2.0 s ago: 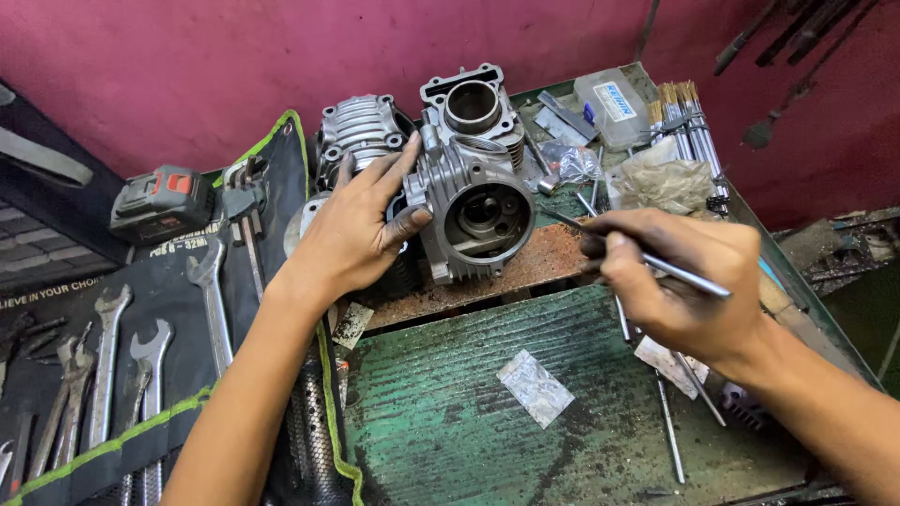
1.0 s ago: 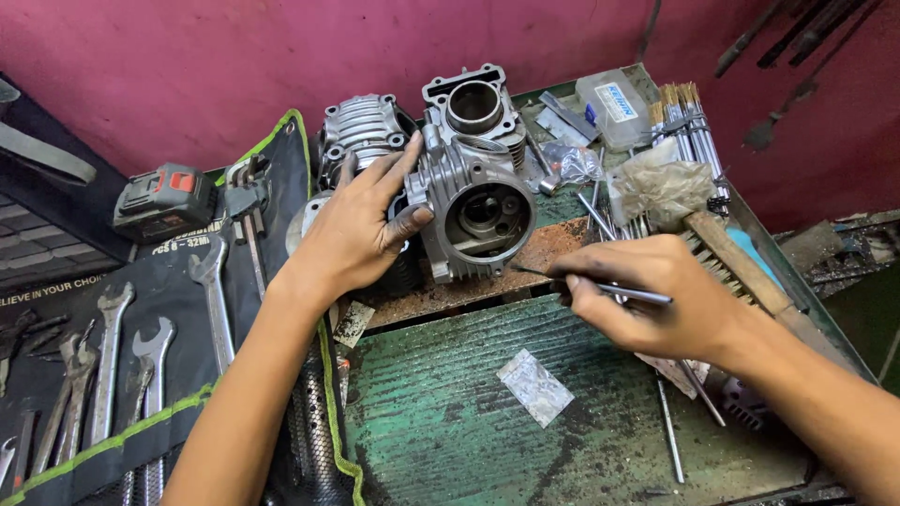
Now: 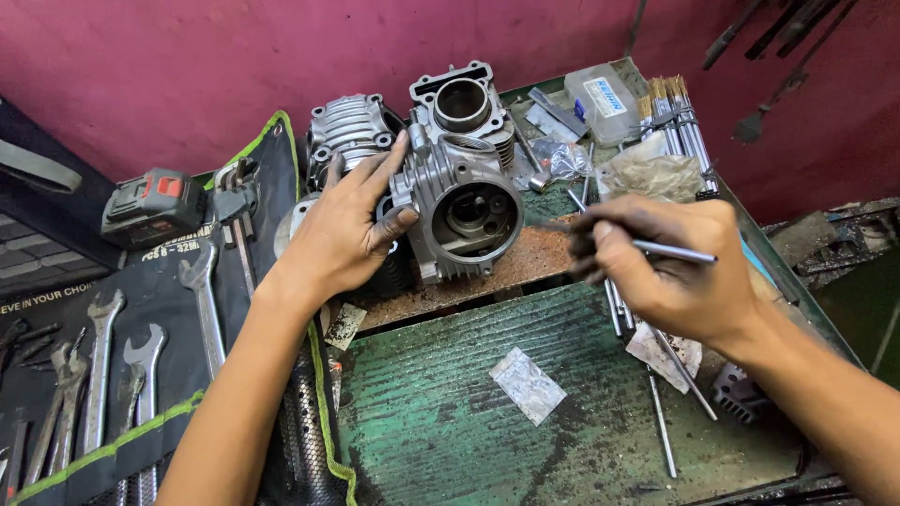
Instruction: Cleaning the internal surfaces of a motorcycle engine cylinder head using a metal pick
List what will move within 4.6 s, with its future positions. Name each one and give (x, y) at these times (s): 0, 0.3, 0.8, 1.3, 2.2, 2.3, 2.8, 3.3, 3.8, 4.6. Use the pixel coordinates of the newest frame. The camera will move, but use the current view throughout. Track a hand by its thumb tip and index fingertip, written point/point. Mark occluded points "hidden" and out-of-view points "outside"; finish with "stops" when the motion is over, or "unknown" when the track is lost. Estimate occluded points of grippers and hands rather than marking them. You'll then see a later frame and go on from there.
thin metal pick: (626, 242) (617, 233) (608, 247) (587, 256) (623, 237) (613, 238) (624, 243) (575, 276) (528, 274) (543, 318)
left hand: (415, 211)/(406, 131) (416, 211)/(405, 130) (415, 212)/(404, 130) (415, 213)/(404, 132) (414, 211)/(403, 133) (414, 210)/(404, 131) (416, 213)/(404, 132) (414, 212)/(403, 132) (431, 228)/(413, 135) (440, 224)/(415, 135)
right hand: (599, 232)/(577, 229) (586, 223)/(565, 228) (575, 238)/(572, 240) (557, 257)/(550, 246) (583, 227)/(567, 214) (584, 228)/(581, 232) (583, 227)/(573, 240) (546, 287)/(529, 259) (525, 297)/(495, 251) (522, 339)/(497, 295)

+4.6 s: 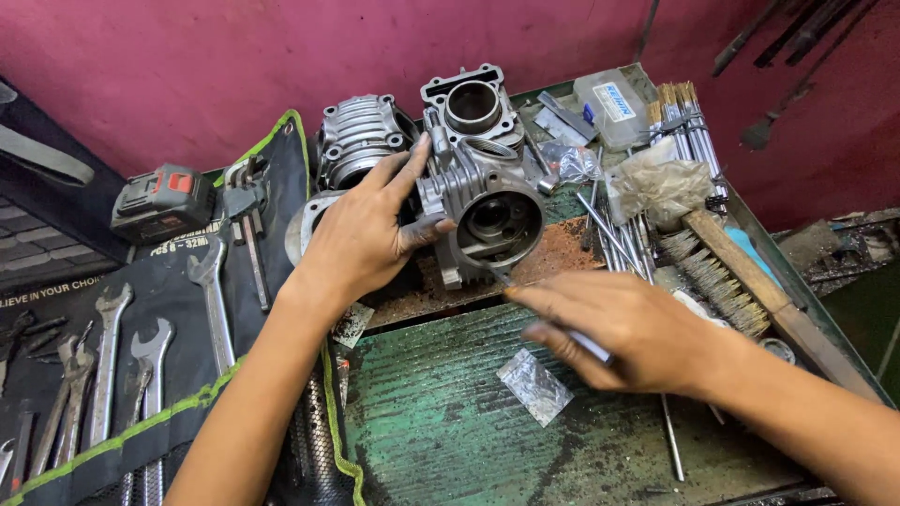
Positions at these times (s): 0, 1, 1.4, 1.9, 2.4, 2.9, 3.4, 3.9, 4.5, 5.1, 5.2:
thin metal pick: (554, 318) (563, 300) (571, 281) (591, 254) (603, 251) (591, 247) (564, 255) (557, 280) (570, 272) (588, 266) (586, 252)
left hand: (452, 223)/(427, 134) (452, 228)/(431, 138) (455, 229)/(431, 139) (466, 228)/(426, 135) (489, 236)/(433, 139) (472, 224)/(428, 136) (460, 216)/(426, 130) (470, 238)/(439, 138) (475, 241)/(440, 139) (468, 228)/(431, 138) (468, 224)/(428, 137)
right hand: (533, 339)/(508, 294) (549, 317)/(517, 284) (560, 294)/(537, 272) (573, 262)/(557, 235) (588, 253)/(568, 214) (579, 256)/(559, 218) (557, 271)/(533, 226) (545, 296)/(519, 263) (556, 281)/(538, 266) (571, 267)/(553, 233) (569, 262)/(560, 220)

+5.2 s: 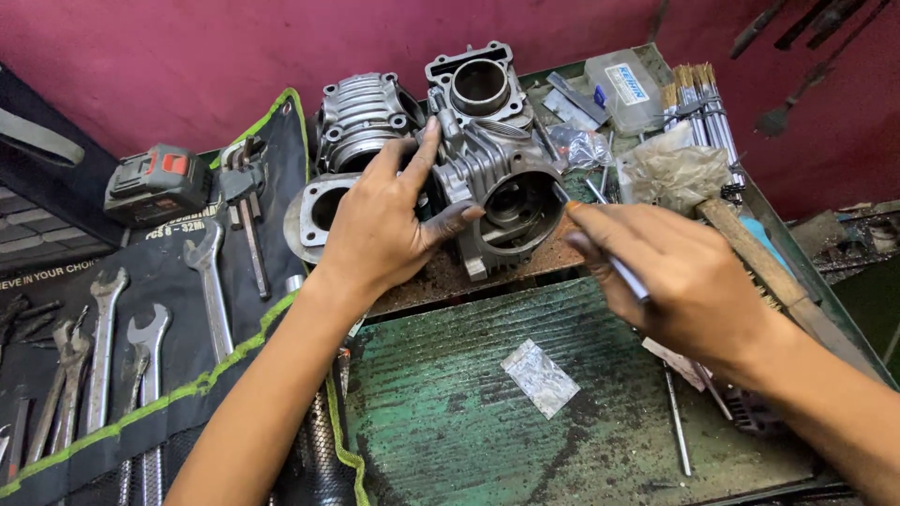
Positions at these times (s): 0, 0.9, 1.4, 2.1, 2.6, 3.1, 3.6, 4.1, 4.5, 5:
finned aluminium cylinder head with round opening: (495, 193) (498, 192) (492, 190) (502, 191) (515, 196) (514, 196) (515, 196) (523, 195) stops
thin metal pick: (600, 243) (569, 254) (585, 245) (607, 262) (594, 276) (631, 264) (609, 276) (588, 272) (587, 275) (620, 248)
left hand: (475, 212)/(435, 119) (474, 213)/(436, 117) (470, 205)/(430, 116) (493, 223)/(441, 124) (516, 248)/(458, 130) (513, 247)/(458, 129) (513, 250)/(457, 131) (522, 262)/(468, 132) (525, 269)/(476, 140) (530, 270)/(475, 142)
right hand: (582, 253)/(573, 210) (578, 269)/(545, 230) (580, 254)/(558, 216) (595, 256)/(580, 230) (573, 287)/(555, 265) (594, 264)/(578, 240) (592, 280)/(574, 247) (566, 284)/(550, 260) (568, 293)/(546, 272) (592, 249)/(586, 239)

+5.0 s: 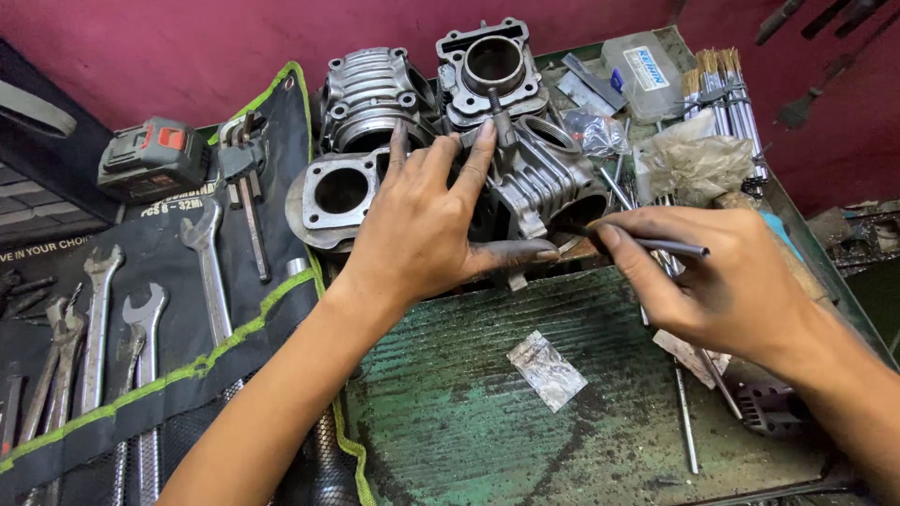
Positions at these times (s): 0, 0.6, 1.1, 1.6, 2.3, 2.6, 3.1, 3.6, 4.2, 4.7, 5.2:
thin metal pick: (640, 242) (633, 242) (622, 265) (636, 245) (615, 254) (631, 247) (613, 255) (614, 254) (624, 241) (633, 235) (629, 232)
right hand: (610, 242)/(604, 230) (614, 247)/(598, 224) (599, 265)/(583, 244) (614, 244)/(605, 228) (589, 257)/(579, 245) (608, 249)/(601, 235) (589, 262)/(577, 246) (593, 263)/(578, 241) (602, 243)/(595, 235) (612, 238)/(605, 223) (608, 234)/(599, 216)

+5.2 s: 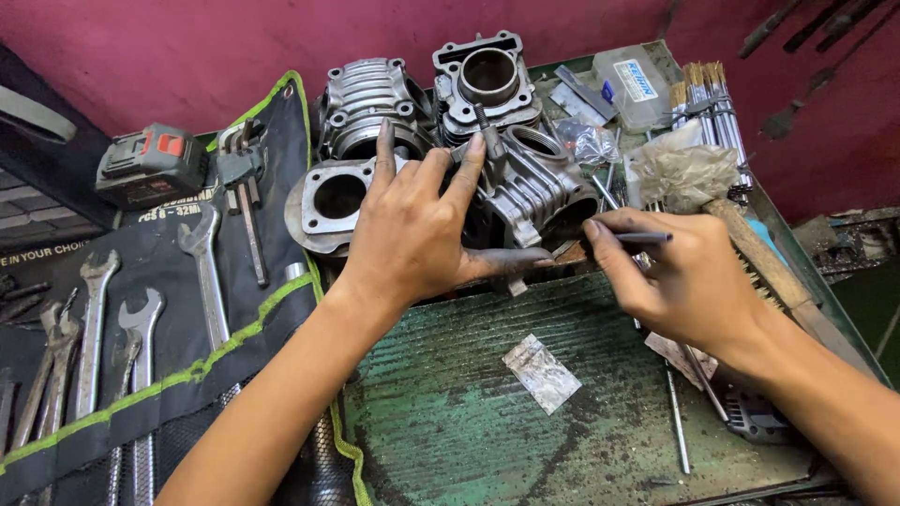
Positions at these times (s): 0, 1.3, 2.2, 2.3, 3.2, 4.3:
thin metal pick: (619, 238) (617, 244) (623, 226) (635, 223) (623, 227) (599, 265)
left hand: (539, 269)/(479, 136) (539, 263)/(474, 133) (534, 260)/(471, 130) (538, 262)/(472, 134) (532, 255)/(470, 131) (530, 251)/(464, 129)
right hand: (598, 240)/(590, 223) (590, 244)/(583, 244) (600, 226)/(599, 229) (614, 218)/(616, 209) (600, 231)/(593, 221) (580, 271)/(563, 259)

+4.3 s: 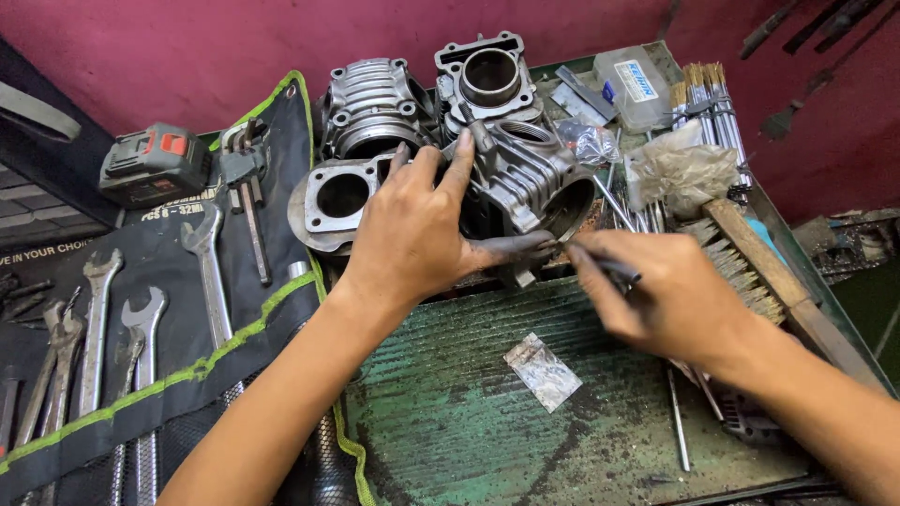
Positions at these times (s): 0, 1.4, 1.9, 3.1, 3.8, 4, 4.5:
thin metal pick: (600, 263) (602, 259) (610, 246) (608, 251) (615, 228) (604, 244) (605, 249)
right hand: (582, 268)/(565, 257) (581, 269)/(568, 244) (586, 256)/(571, 239) (584, 264)/(570, 241) (598, 232)/(592, 222) (590, 257)/(580, 233) (583, 258)/(570, 240)

